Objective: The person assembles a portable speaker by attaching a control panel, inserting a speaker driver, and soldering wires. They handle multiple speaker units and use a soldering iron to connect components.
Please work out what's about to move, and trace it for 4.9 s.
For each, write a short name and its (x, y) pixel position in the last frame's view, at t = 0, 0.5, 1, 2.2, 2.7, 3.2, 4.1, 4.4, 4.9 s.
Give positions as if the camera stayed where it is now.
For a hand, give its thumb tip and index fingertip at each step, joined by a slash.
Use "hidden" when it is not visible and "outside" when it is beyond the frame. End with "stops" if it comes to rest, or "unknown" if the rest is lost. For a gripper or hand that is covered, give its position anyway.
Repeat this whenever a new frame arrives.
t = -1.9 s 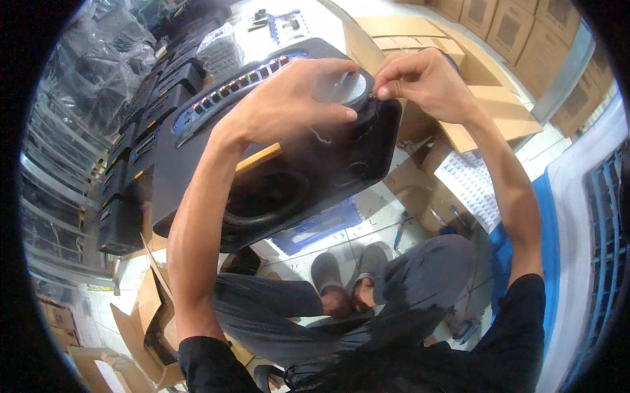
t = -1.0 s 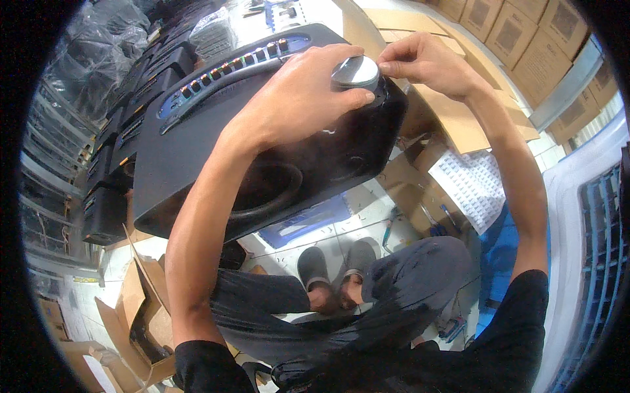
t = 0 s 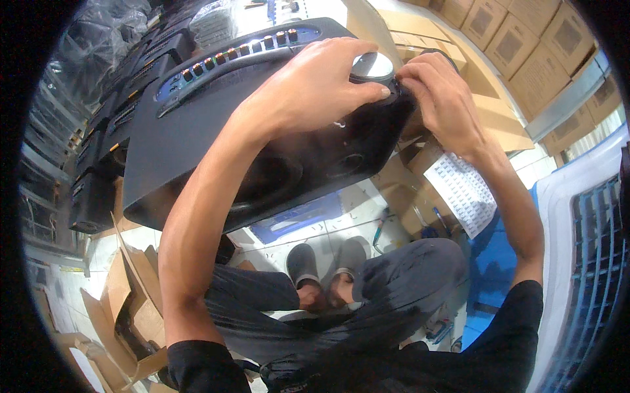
left hand: (380, 89)/(371, 54) (378, 91)/(372, 55) (379, 93)/(372, 57) (377, 95)/(372, 54) (382, 91)/(378, 47) (393, 93)/(374, 60) (393, 99)/(378, 65) stops
right hand: (406, 84)/(407, 76) (419, 76)/(408, 62) (419, 83)/(402, 69) (410, 76)/(398, 66) (402, 83)/(401, 84) (404, 88)/(406, 82) (402, 84)/(398, 76) (394, 76)/(402, 86) (399, 68)/(407, 76)

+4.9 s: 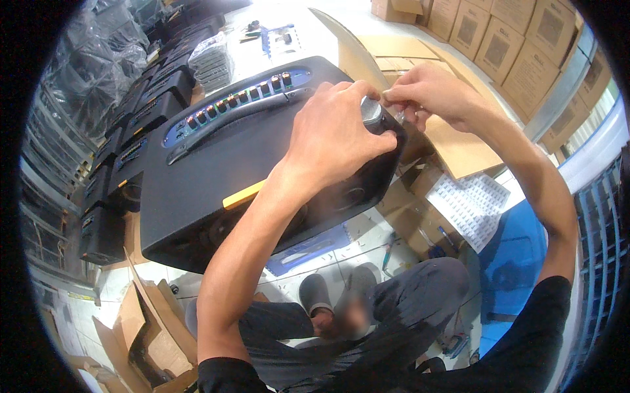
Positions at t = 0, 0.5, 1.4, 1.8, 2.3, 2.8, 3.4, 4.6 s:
left hand: (385, 134)/(369, 102) (387, 135)/(369, 98) (385, 136)/(366, 98) (385, 136)/(370, 99) (386, 138)/(371, 100) (387, 139)/(372, 96) (387, 136)/(369, 97) (260, 248)/(260, 230)
right hand: (388, 102)/(396, 109) (404, 114)/(388, 112) (391, 113)/(389, 109) (397, 115)/(397, 114) (397, 113)/(399, 117) (393, 115)/(398, 124) (394, 117)/(397, 121) (410, 269)/(414, 262)

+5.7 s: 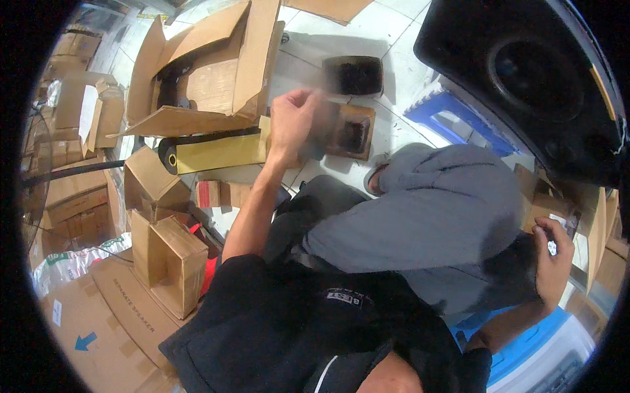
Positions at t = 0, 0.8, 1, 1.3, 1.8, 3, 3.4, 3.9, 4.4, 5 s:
teal soldering iron: (487, 209) (487, 209) (487, 209) (487, 209) hidden hidden (488, 205) (483, 204) (574, 276) hidden
length of solder wire: hidden hidden outside (561, 130) (533, 162) (562, 144) (581, 128) hidden hidden hidden
left hand: (320, 92)/(323, 96) (343, 65)/(340, 60) (410, 21)/(408, 8) (546, 114)/(564, 95) (532, 159)/(537, 156) (565, 152)/(576, 155) (601, 126)/(586, 102) unknown
right hand: (540, 230)/(541, 224) (545, 226)/(540, 219) (535, 188)/(534, 175) (563, 165)/(565, 148) (567, 192)/(558, 182) (514, 188)/(510, 187) (465, 221)/(473, 205) (463, 202)/(469, 197) (532, 279)/(545, 285) (606, 262)/(611, 253)

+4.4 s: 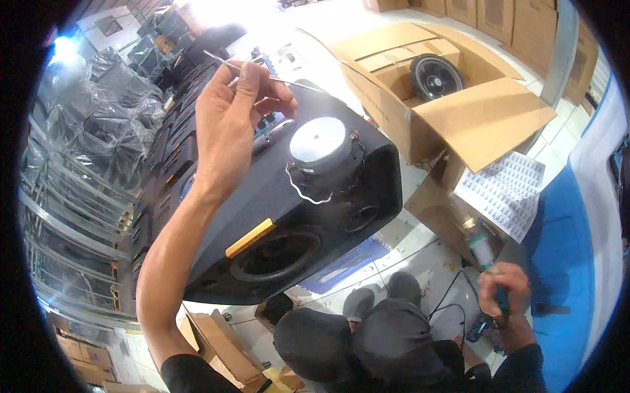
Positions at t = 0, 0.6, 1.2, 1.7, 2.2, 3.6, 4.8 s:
teal soldering iron: (481, 251) (448, 182) (438, 180) (435, 180) (436, 180) (428, 181) (434, 175)
length of solder wire: (262, 77) (278, 101) (279, 103) (278, 100) (274, 100) (278, 89) (276, 90)
left hand: (248, 64)/(270, 79) (261, 89)/(281, 100) (276, 91)/(290, 100) (286, 95)/(297, 105) (288, 95)/(299, 107) (299, 105)/(305, 108) (293, 93)/(303, 102)
right hand: (478, 279)/(490, 267) (473, 210)/(468, 188) (461, 205)/(458, 187) (461, 204)/(456, 186) (462, 203)/(457, 186) (434, 211)/(448, 198) (449, 204)/(456, 193)

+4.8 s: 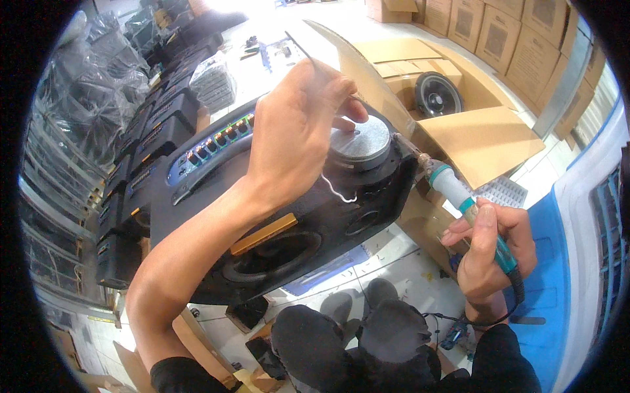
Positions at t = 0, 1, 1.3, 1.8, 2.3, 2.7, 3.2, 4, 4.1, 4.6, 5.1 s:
round tweeter driver with silver magnet and wires: (360, 143) (358, 144) (358, 144) (367, 143) (360, 141) (357, 140) (365, 144) (341, 151) stops
teal soldering iron: (451, 187) (517, 190) (524, 233) (506, 257) (494, 261) (491, 264) (497, 257) (439, 204) (437, 202) (439, 193) (442, 182)
length of solder wire: (323, 73) (334, 63) (286, 64) (346, 99) (349, 90) (343, 89) (313, 105) (250, 148) (245, 152) (257, 158) (263, 157)
left hand: (345, 80)/(346, 93) (315, 50)/(325, 56) (317, 55)/(331, 45) (349, 121)/(359, 103) (337, 158)/(349, 103) (339, 174)/(344, 100) (357, 162)/(335, 106) (219, 130)/(255, 151) (217, 134)/(252, 159) (230, 134)/(259, 165) (239, 139)/(259, 164)
right hand: (475, 213)/(478, 204) (553, 235)/(541, 206) (542, 283)/(532, 241) (519, 306)/(514, 272) (505, 305)/(500, 277) (503, 308)/(497, 280) (523, 291)/(512, 265) (490, 214)/(458, 208) (488, 213)/(456, 206) (488, 193)/(455, 192) (491, 172)/(458, 175)

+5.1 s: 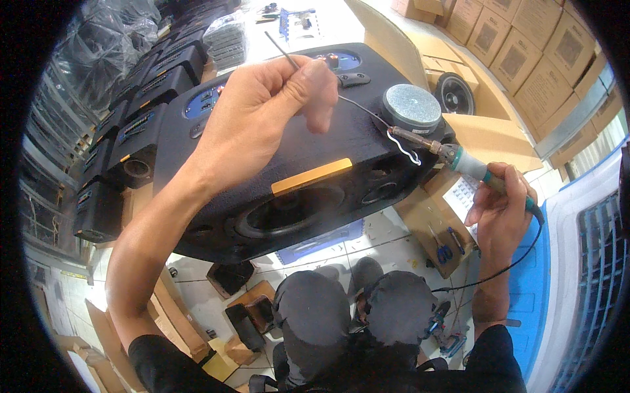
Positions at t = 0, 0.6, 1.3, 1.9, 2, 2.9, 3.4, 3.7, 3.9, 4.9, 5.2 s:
length of solder wire: (337, 95) (332, 100) (333, 96) (336, 96) (336, 96) (333, 92) (332, 79) (333, 86) (332, 88) stops
left hand: (324, 69)/(324, 103) (317, 75)/(322, 112) (320, 67)/(325, 111) (324, 70)/(332, 103) (324, 70)/(332, 104) (318, 67)/(329, 102) (333, 65)/(346, 98) (325, 65)/(337, 101) (318, 64)/(331, 100) (316, 66)/(329, 94) (312, 64)/(326, 95)
right hand: (513, 165)/(484, 162) (514, 171)/(482, 169) (513, 172)/(482, 170) (514, 173)/(483, 170) (515, 174)/(483, 170) (517, 177)/(486, 172) (513, 171)/(483, 169) (515, 167)/(484, 166) (515, 167)/(484, 165) (509, 186)/(482, 178) (511, 191)/(483, 181)

